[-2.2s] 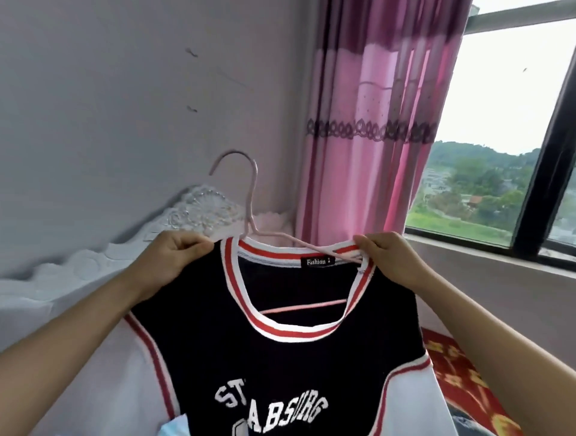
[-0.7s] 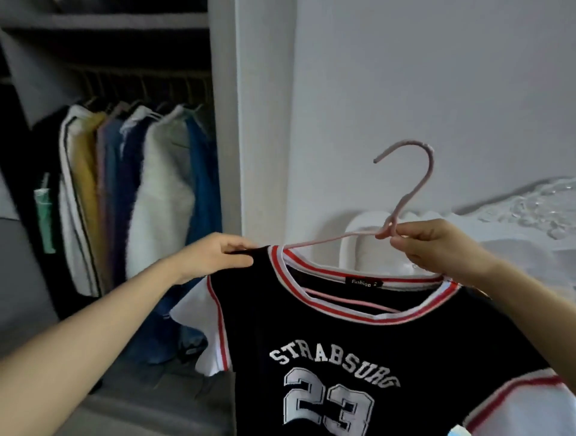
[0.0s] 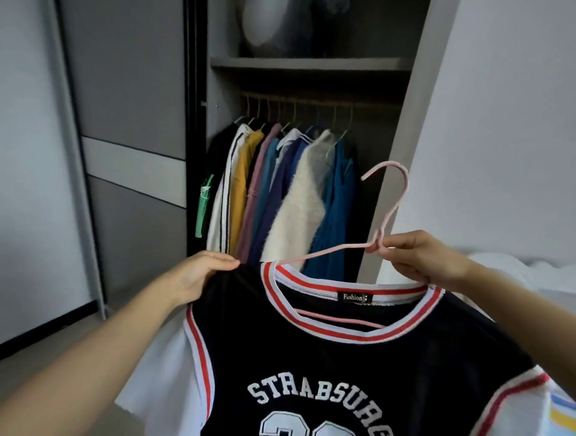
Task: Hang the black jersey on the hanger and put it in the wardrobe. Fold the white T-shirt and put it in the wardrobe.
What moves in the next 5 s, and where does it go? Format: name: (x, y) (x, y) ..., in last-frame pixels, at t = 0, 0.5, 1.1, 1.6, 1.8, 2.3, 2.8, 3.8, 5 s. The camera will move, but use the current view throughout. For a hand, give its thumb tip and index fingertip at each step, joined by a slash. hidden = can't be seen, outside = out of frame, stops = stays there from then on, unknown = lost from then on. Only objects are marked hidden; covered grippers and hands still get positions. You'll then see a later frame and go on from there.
black jersey with white sleeves: (333, 382) (338, 299) (377, 288) (358, 275) (357, 253) (375, 208) (376, 205) (312, 198) (312, 198)
pink clothes hanger: (377, 239) (364, 198) (395, 186) (364, 172) (357, 154) (362, 120) (370, 127) (289, 126) hidden
grey sliding wardrobe door with white band: (133, 175) (133, 175) (133, 175) (133, 175) (133, 175) (133, 175) (133, 175) (133, 175) (149, 152)
left hand: (239, 271)/(245, 273) (262, 207)/(265, 199) (308, 191)/(314, 178) (307, 166)/(310, 148) (300, 162)/(304, 147) (301, 149)/(301, 133) (298, 152)/(300, 140) (212, 164)/(209, 154) (199, 193)/(195, 179)
right hand: (377, 249)/(365, 255) (371, 209)/(363, 214) (398, 201)/(388, 202) (365, 184)/(357, 178) (362, 165)/(350, 161) (366, 122)/(368, 124) (373, 131)/(372, 133) (257, 153)/(260, 149) (191, 172)/(188, 163)

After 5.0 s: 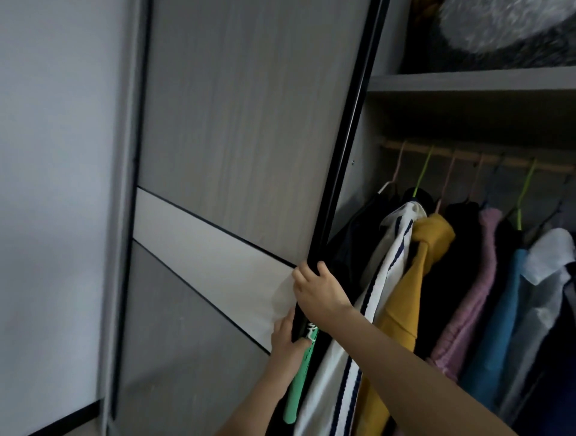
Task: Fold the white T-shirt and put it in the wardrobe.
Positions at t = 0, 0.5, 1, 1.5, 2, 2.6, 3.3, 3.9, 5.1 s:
grey sliding wardrobe door with white band: (225, 247) (297, 300) (446, 374) outside outside (281, 261) stops
grey sliding wardrobe door with white band: hidden (195, 229) (195, 229) (195, 229) (195, 229) (195, 229) (195, 229) (195, 229) (198, 202)
left hand: (306, 338)/(299, 300) outside/(413, 380) outside/(443, 401) outside/(544, 412) outside/(465, 384) (217, 337)/(200, 285) outside (109, 238)/(103, 235) (175, 214)/(167, 191)
right hand: (300, 291)/(293, 268) (456, 419)/(441, 375) outside outside outside (382, 385)/(392, 339) (155, 284)/(154, 258) (173, 234)/(170, 213) (203, 229)/(217, 219)

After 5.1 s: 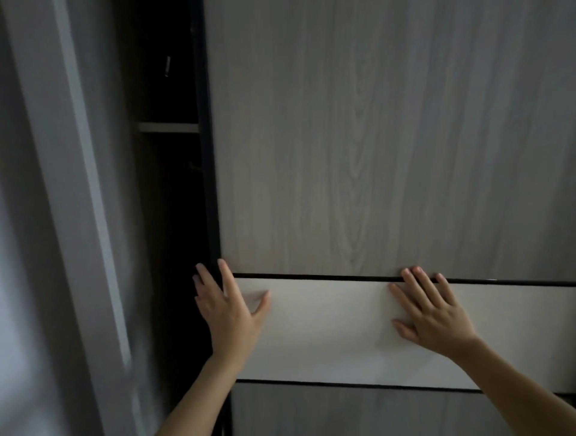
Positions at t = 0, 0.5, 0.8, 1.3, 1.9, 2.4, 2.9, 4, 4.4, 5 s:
grey sliding wardrobe door with white band: (392, 261) (463, 256) (518, 262) outside outside hidden hidden hidden hidden hidden
left hand: (266, 298)/(223, 262) (397, 364)/(346, 290) (467, 344)/(413, 282) outside/(556, 282) outside outside unknown
right hand: (391, 302)/(396, 273) (486, 331)/(478, 291) outside outside outside unknown

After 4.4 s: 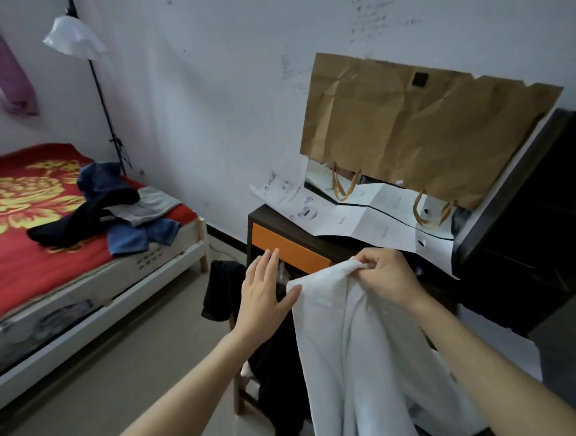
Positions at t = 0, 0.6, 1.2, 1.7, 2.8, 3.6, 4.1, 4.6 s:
white T-shirt: (360, 355) outside outside outside outside outside outside outside
left hand: (298, 280)/(274, 243) outside outside outside outside outside outside outside
right hand: (351, 273)/(347, 275) outside outside outside outside outside outside outside

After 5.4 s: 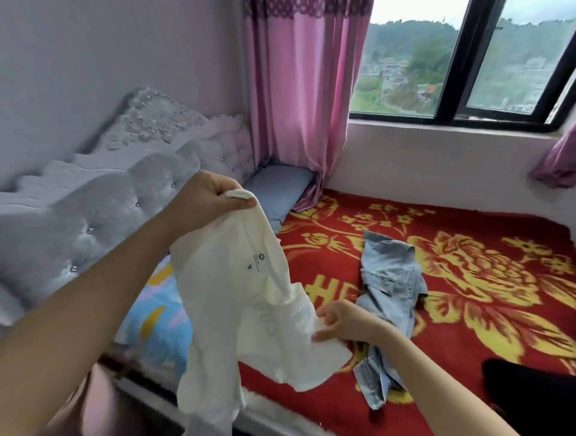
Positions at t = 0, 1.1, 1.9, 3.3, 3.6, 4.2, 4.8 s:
white T-shirt: (243, 310) (264, 293) (262, 263) (266, 338) (265, 347) (266, 344) (268, 330)
left hand: (253, 199)/(249, 205) (140, 192)/(131, 201) (239, 194)/(223, 203) (202, 370)/(201, 366) (196, 399)/(199, 374) (237, 310)/(240, 294) (220, 292)/(222, 292)
right hand: (308, 339)/(312, 331) (387, 181)/(384, 184) (341, 207)/(339, 216) (327, 382)/(323, 386) (330, 417)/(321, 403) (309, 319)/(314, 304) (339, 308)/(341, 310)

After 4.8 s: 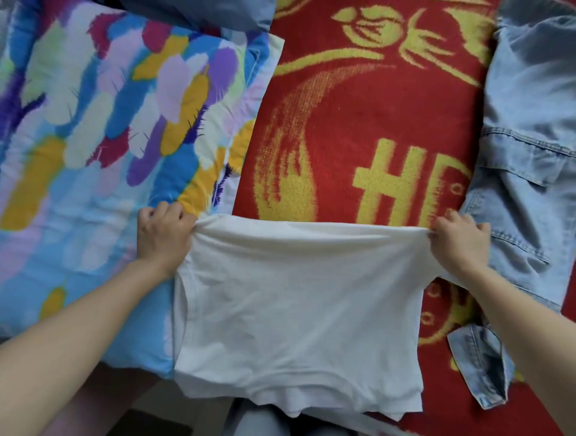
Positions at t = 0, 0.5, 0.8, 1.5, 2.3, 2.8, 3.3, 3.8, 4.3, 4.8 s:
white T-shirt: (301, 310) (301, 301) (300, 303) (299, 360) (302, 357) (300, 358) (300, 357) (189, 377) (223, 340) (223, 344)
left hand: (176, 233)/(180, 232) (256, 217)/(255, 179) (222, 215)/(224, 208) (164, 358)/(177, 349) (283, 369)/(275, 325) (271, 389)/(261, 341) (279, 373)/(272, 331) (113, 366)/(91, 339) (195, 395)/(220, 353) (188, 370)/(221, 339)
right hand: (439, 231)/(441, 232) (389, 229)/(398, 195) (408, 240)/(410, 232) (453, 372)/(444, 370) (346, 375)/(349, 331) (397, 351)/(446, 334) (394, 366)/(419, 336) (153, 380)/(190, 327) outside/(269, 387) (297, 401)/(276, 383)

